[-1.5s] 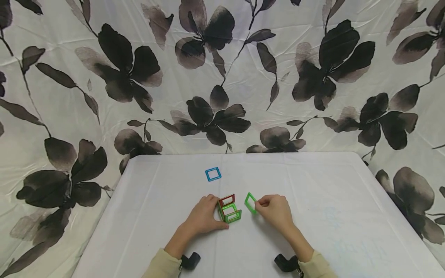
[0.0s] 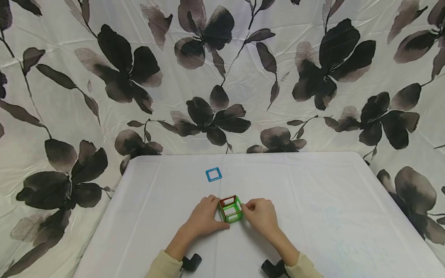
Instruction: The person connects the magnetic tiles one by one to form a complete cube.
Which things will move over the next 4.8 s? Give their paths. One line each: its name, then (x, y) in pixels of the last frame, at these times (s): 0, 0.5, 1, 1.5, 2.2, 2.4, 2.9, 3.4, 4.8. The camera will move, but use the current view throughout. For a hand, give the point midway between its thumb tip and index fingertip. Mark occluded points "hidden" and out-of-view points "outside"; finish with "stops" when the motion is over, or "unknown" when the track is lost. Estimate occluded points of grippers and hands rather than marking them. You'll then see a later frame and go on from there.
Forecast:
green square magnetic tile: (238, 206) (239, 206) (240, 206) (240, 207) (248, 208) (251, 206) (256, 205) stops
green and red magnetic tile cube: (231, 209) (231, 209) (231, 209) (231, 209) (239, 210) (243, 208) (247, 207) stops
blue square magnetic tile: (213, 175) (213, 175) (213, 175) (213, 175) (213, 175) (213, 175) (213, 175) (213, 173) (228, 189)
left hand: (220, 212) (221, 212) (220, 212) (220, 211) (226, 210) (224, 207) (204, 182) (205, 174) (220, 190)
right hand: (236, 207) (235, 207) (236, 204) (236, 203) (238, 205) (242, 204) (246, 203) stops

